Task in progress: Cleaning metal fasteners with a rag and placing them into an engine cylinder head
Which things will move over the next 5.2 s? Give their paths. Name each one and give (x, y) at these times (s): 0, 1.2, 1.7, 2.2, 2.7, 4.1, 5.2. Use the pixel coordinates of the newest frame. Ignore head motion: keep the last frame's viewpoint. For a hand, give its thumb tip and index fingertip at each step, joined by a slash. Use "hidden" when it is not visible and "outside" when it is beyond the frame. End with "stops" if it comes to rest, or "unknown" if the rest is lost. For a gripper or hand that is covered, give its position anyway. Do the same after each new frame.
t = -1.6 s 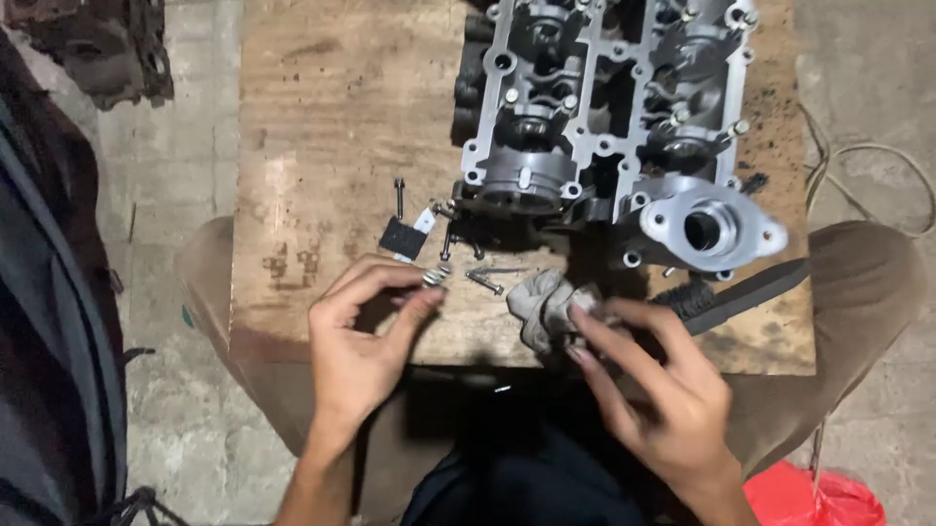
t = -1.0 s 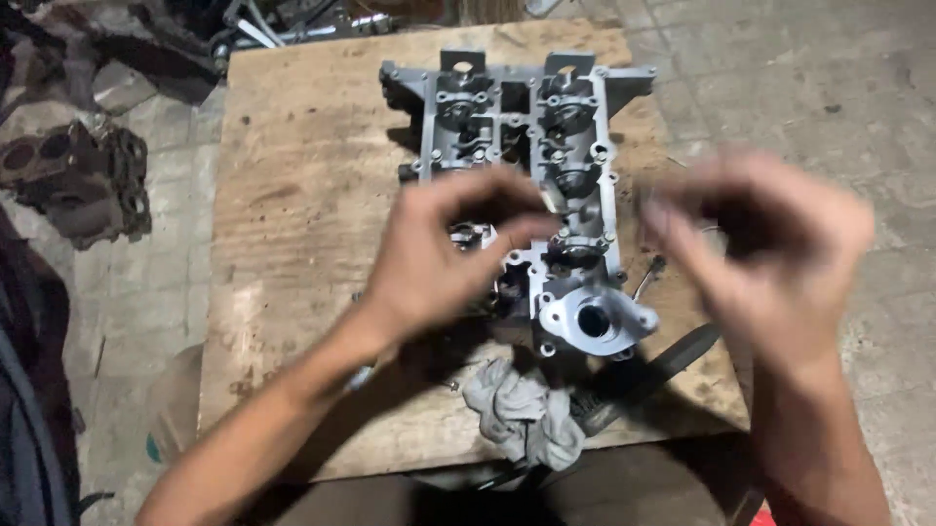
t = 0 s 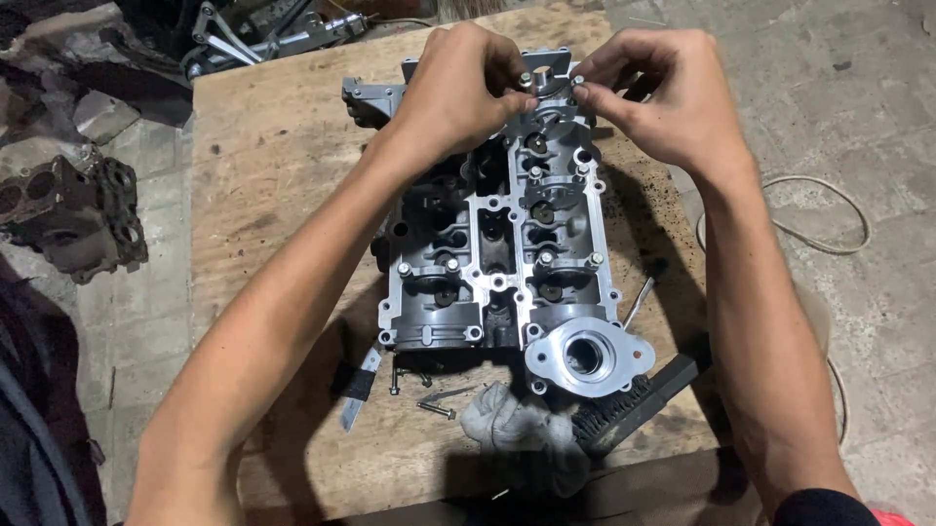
steel hex bolt: hidden hidden hidden hidden hidden (409, 377) (442, 429)
left hand: (527, 101)/(523, 90) (509, 72)/(503, 62) (353, 406)/(351, 368) (359, 411)/(352, 393) (381, 394)/(382, 378) (363, 358)/(362, 325) (431, 461)/(409, 401)
right hand: (584, 97)/(582, 80) (604, 66)/(610, 50) (610, 512)/(569, 463) (435, 444)/(431, 425) (418, 382)/(427, 373) (416, 381)/(411, 377) (445, 448)/(444, 421)

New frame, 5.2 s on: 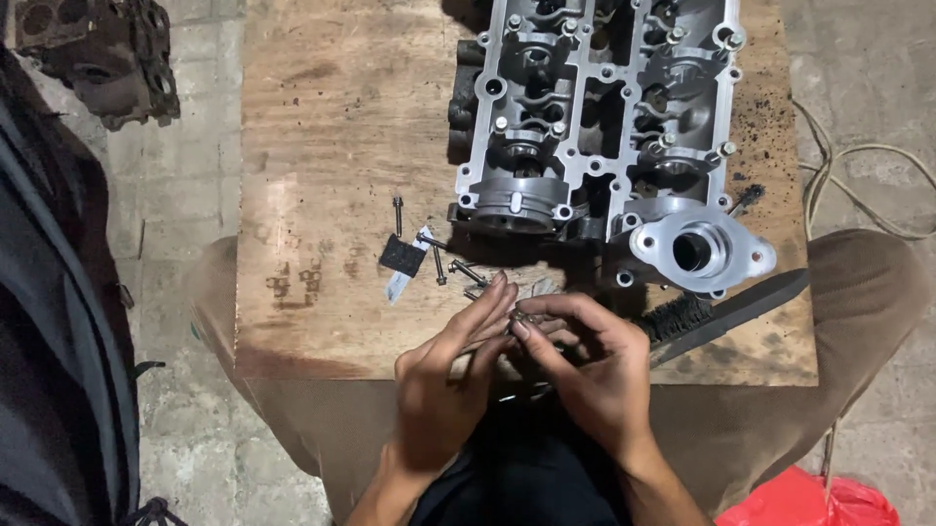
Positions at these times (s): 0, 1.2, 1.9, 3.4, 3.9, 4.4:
gray cloth rag: (541, 300) (561, 343) (553, 319) (601, 324) (548, 309) (551, 323)
steel hex bolt: hidden hidden hidden (525, 325) (483, 245) (416, 116)
steel hex bolt: (519, 319) hidden hidden (555, 334) (629, 243) (766, 76)
left hand: (508, 344)/(498, 279) (532, 353)/(538, 355) (527, 348)/(547, 329) (523, 324)/(523, 315) (524, 335)/(518, 327) (414, 138)/(433, 77)
right hand: (519, 338)/(522, 311) (580, 346)/(580, 319) (574, 338)/(577, 316) (643, 340)/(647, 304) (560, 384)/(570, 326) (744, 120)/(765, 67)

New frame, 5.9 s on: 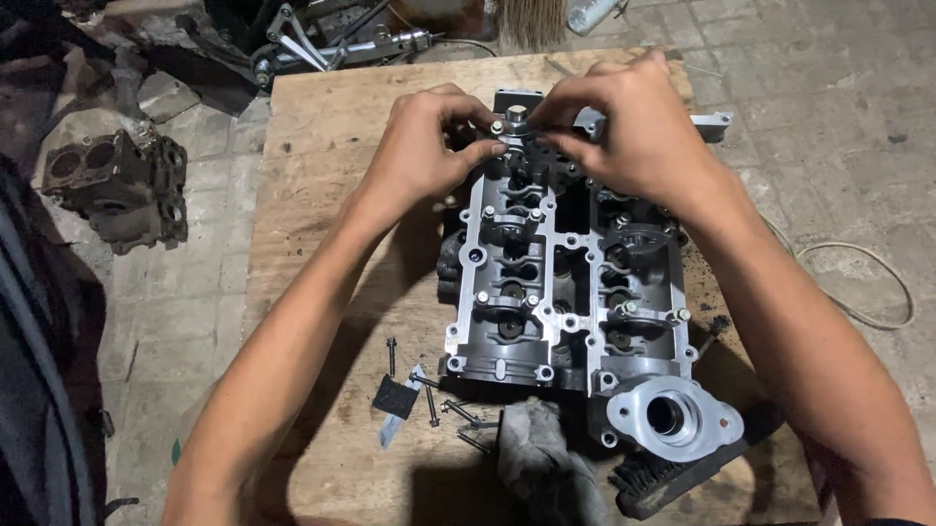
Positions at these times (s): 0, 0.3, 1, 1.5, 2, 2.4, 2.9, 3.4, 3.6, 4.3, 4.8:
steel hex bolt: (497, 130) (494, 135) (497, 136) (506, 139) (500, 164) stops
steel hex bolt: (532, 131) (531, 137) (537, 138) (543, 142) (541, 164) stops
pair of steel bolts: hidden hidden hidden hidden hidden (448, 417) (440, 409) (455, 429) (473, 447) (459, 443) (440, 415)
left hand: (496, 152)/(491, 126) (491, 151)/(498, 129) (496, 143)/(502, 123) (501, 138)/(512, 118) (432, 225)/(429, 200) (442, 426)/(436, 401) (435, 414)/(432, 401) (443, 429)/(438, 409) (460, 451)/(441, 405) (454, 440)/(451, 438) (434, 423)/(430, 411)
right hand: (547, 148)/(540, 127) (554, 151)/(540, 129) (576, 130)/(570, 104) (557, 138)/(550, 124) (686, 209)/(679, 178) (515, 520)/(508, 503) (471, 422)/(475, 414) (480, 442)/(479, 427) (490, 459)/(510, 431) (477, 442)/(476, 434) (472, 425)/(463, 421)

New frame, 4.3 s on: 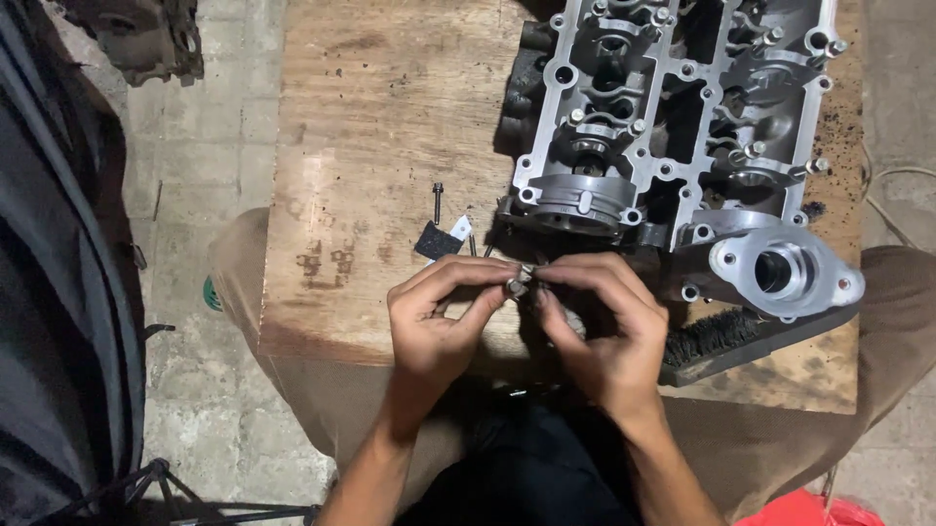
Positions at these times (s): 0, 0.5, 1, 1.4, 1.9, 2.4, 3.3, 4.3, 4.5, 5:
black wire brush: (750, 342) (750, 342) (750, 342) (750, 342) (750, 342) (758, 340) outside outside outside outside
pair of steel bolts: (521, 282) (499, 259) (520, 302) (577, 365) (627, 365) (679, 375) (766, 441) (773, 444) (773, 461) (729, 424)
left hand: (516, 278)/(514, 275) (491, 266)/(488, 252) (507, 310)/(515, 301) (559, 360)/(571, 355) (610, 369)/(632, 361) (669, 390)/(683, 380) (740, 435)/(779, 439) (758, 423)/(779, 430) (759, 438)/(771, 448) (700, 417)/(751, 419)
right hand: (538, 287)/(540, 275) (530, 274)/(523, 266) (543, 339)/(558, 288) (590, 397)/(619, 349) (685, 431)/(741, 348) (780, 367)/(760, 328) (867, 506)/(871, 477) outside outside outside

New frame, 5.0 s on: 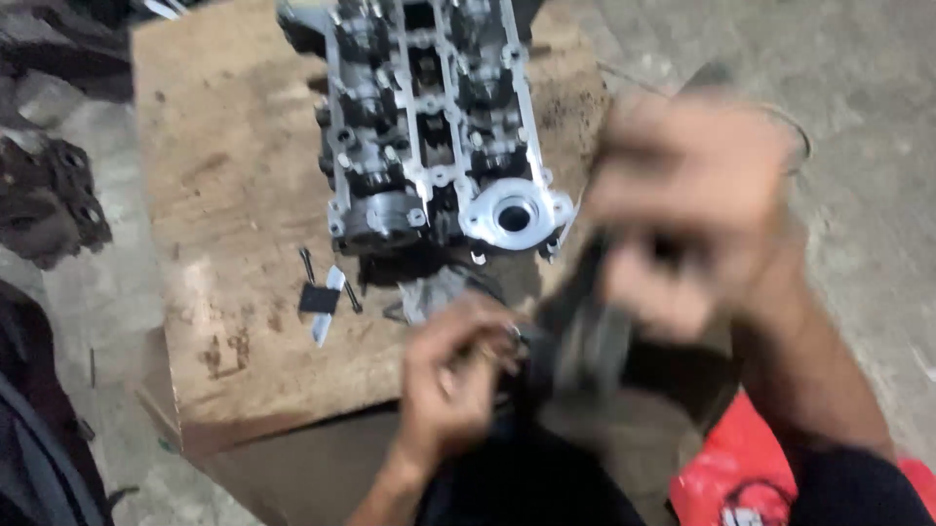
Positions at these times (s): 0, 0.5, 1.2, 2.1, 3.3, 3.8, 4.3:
black wire brush: (622, 278) (578, 299) (594, 296) (599, 236) (570, 292) (635, 297) (662, 279)
pair of steel bolts: (515, 339) hidden hidden (489, 319) (444, 292) (519, 315) (591, 346)
left hand: (500, 343)/(524, 329) (506, 363)/(528, 354) (477, 343)/(500, 318) (455, 332)/(469, 307) (442, 299)/(440, 287) (494, 325)/(508, 311) (567, 350)/(576, 341)
right hand: (607, 273)/(605, 228) (546, 335)/(529, 295) (542, 413)/(580, 377) (595, 190)/(613, 146) (540, 295)/(558, 279) (644, 295)/(642, 302) (625, 272)/(658, 287)

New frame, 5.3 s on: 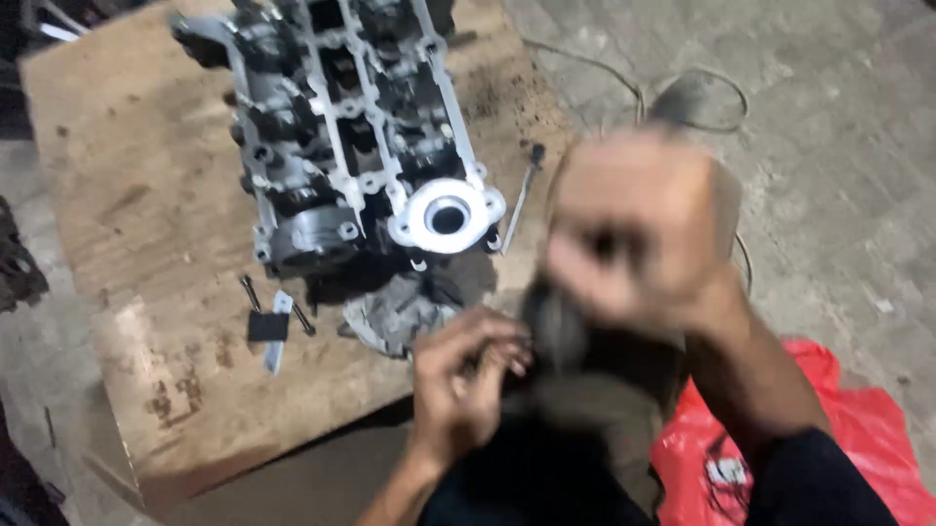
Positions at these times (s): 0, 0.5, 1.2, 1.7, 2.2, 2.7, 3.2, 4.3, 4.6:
black wire brush: (607, 241) (617, 253) (585, 312) (593, 311) (593, 312) (589, 309) (592, 304) (539, 230) (539, 230)
pair of steel bolts: hidden hidden hidden hidden hidden hidden hidden (364, 332) (382, 338)
left hand: (516, 338)/(530, 338) (507, 333)/(519, 333) (500, 340)/(511, 316) (504, 345)/(512, 337) (517, 349)/(522, 340) (526, 350)/(524, 360) (529, 362)/(524, 374) (366, 329)/(361, 325) (390, 336)/(378, 336)
right hand: (552, 232)/(591, 242) (569, 242)/(604, 254) (528, 355)/(559, 352) (529, 357)/(565, 357) (536, 357)/(576, 370) (548, 358)/(580, 366) (548, 355)/(584, 366) (466, 314)/(489, 310) (445, 312)/(451, 310)

